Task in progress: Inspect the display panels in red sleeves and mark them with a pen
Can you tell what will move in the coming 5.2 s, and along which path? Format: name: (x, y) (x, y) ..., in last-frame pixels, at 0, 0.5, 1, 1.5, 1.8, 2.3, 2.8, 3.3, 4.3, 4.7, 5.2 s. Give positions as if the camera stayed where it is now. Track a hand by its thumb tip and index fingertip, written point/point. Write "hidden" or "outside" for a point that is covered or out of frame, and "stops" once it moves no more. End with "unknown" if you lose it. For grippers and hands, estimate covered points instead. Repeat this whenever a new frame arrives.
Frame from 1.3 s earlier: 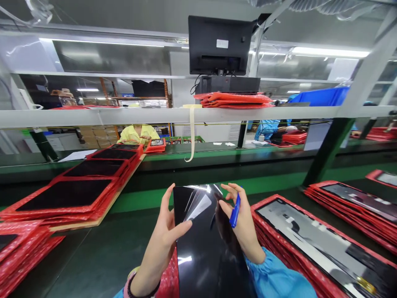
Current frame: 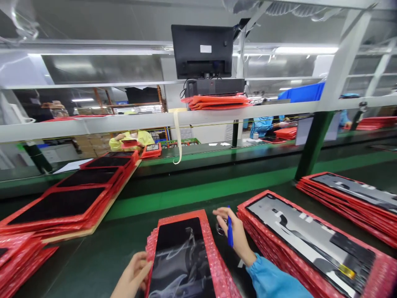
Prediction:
blue pen: (230, 228) (219, 256) (234, 245) (230, 267) (228, 280) (229, 270) (247, 251) (254, 213) (236, 223) (230, 238) (234, 228)
display panel with protective film: (181, 267) (178, 264) (109, 280) (98, 264) (89, 251) stops
display panel with protective film: hidden hidden (188, 268) (188, 268) (188, 268) (188, 268) (187, 259) (184, 218) (174, 217) (171, 218) (170, 218)
red bubble-wrap sleeve: (187, 261) (180, 261) (120, 275) (103, 259) (89, 245) stops
left hand: (153, 257)/(149, 257) (160, 252)/(160, 251) (91, 267)/(90, 261) unknown
right hand: (216, 216)/(216, 213) (206, 236)/(202, 237) (216, 227)/(206, 242) (202, 276)/(216, 281) (207, 287)/(219, 291) (204, 275)/(219, 280) (214, 246)/(217, 251) (220, 190)/(212, 191) (199, 212)/(209, 219) (204, 241)/(198, 223) (199, 218)/(203, 227)

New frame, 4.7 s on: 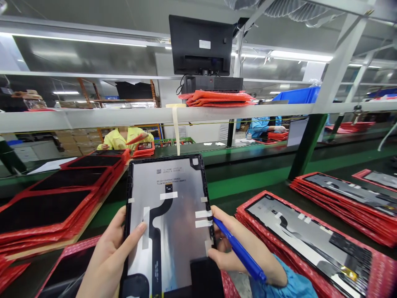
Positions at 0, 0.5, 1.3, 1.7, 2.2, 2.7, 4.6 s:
blue pen: (239, 249) (246, 240) (245, 225) (243, 212) (241, 230) (260, 240) (256, 265)
display panel with protective film: (171, 228) (170, 229) (169, 223) (179, 224) (179, 223) (189, 220) (152, 241)
left hand: (147, 219)/(135, 197) (148, 219)/(136, 197) (147, 222)/(145, 205) (152, 242)/(174, 226) (182, 271)/(189, 269) (134, 213)/(133, 214) unknown
right hand: (210, 254)/(203, 232) (205, 229)/(210, 238) (218, 198)/(208, 193) (234, 207)/(204, 199) (219, 230)/(204, 201) (233, 235)/(214, 212) (207, 242)/(204, 254)

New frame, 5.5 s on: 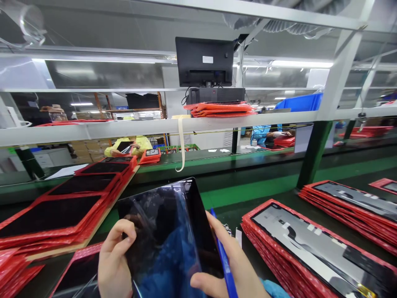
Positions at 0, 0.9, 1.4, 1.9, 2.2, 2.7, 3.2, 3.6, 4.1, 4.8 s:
blue pen: (225, 261) (263, 252) (256, 231) (251, 227) (247, 217) (254, 214) (244, 212) (222, 215) (227, 224) (227, 256)
display panel with protective film: (171, 244) (186, 255) (190, 253) (186, 252) (184, 255) (183, 262) (185, 263) (185, 265) (181, 289) outside
left hand: (130, 233)/(131, 245) (153, 257)/(146, 245) unknown
right hand: (190, 283)/(200, 210) (235, 234)/(246, 241) (235, 214)/(243, 201) (223, 209)/(230, 197) (224, 207)/(228, 197) (228, 207)/(233, 198) (220, 208)/(226, 196) (208, 209)/(215, 192) (221, 213)/(220, 212) (215, 239)/(211, 235)

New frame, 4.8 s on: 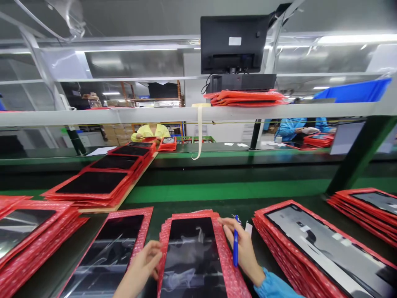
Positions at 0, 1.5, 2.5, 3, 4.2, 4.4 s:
blue pen: (236, 243) (239, 254) (239, 266) (260, 251) (254, 228) (255, 228)
display panel with protective film: hidden (200, 265) (200, 265) (200, 258) (190, 213) (191, 213)
left hand: (167, 250)/(163, 248) (98, 238)/(95, 234) (178, 248)/(175, 241) (187, 247)/(187, 223) (173, 198)/(161, 182) (173, 197)/(163, 181)
right hand: (225, 226)/(221, 221) (221, 239)/(215, 248) (213, 269)/(230, 280) (230, 236)/(233, 246) (215, 211)/(218, 213) (217, 209)/(217, 214)

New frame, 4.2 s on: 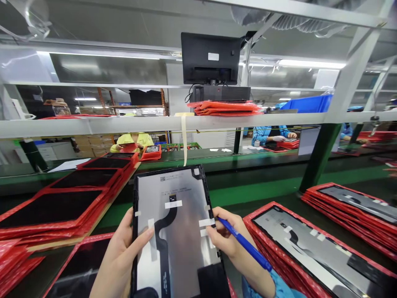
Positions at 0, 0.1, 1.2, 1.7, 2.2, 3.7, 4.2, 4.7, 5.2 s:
blue pen: (244, 243) (245, 243) (241, 226) (243, 245) hidden (245, 257) (241, 256) (234, 272) (209, 256)
display panel with protective film: (176, 236) (176, 236) (183, 229) (183, 229) (193, 226) (147, 235) (149, 239) (161, 246) (158, 245)
left hand: (156, 221)/(142, 200) (155, 219)/(144, 199) (174, 251)/(194, 239) (168, 252)/(175, 260) (144, 216)/(142, 216) (99, 218)/(98, 226) (99, 220)/(99, 226) unknown
right hand: (204, 229)/(206, 230) (205, 227)/(206, 232) (223, 220)/(204, 211) (218, 243)/(207, 213) unknown

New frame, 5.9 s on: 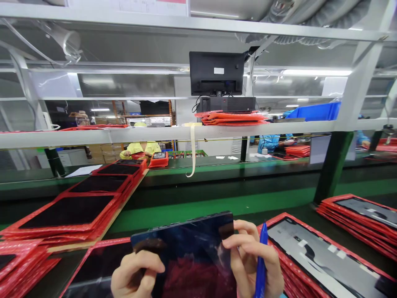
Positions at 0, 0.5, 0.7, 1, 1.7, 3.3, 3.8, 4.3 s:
blue pen: (262, 262) (262, 247) (260, 240) (256, 235) (252, 221) (278, 246) (246, 241) (249, 245)
display panel with protective film: (187, 261) (208, 256) (209, 253) (208, 254) (203, 266) (210, 259) (202, 280) (196, 296)
right hand: (236, 244)/(243, 251) (238, 220)/(249, 219) (237, 220)/(248, 216) (230, 217)/(239, 214) (230, 210)/(239, 207) (244, 225)/(273, 227) (232, 230)/(234, 229) (235, 233)/(236, 229)

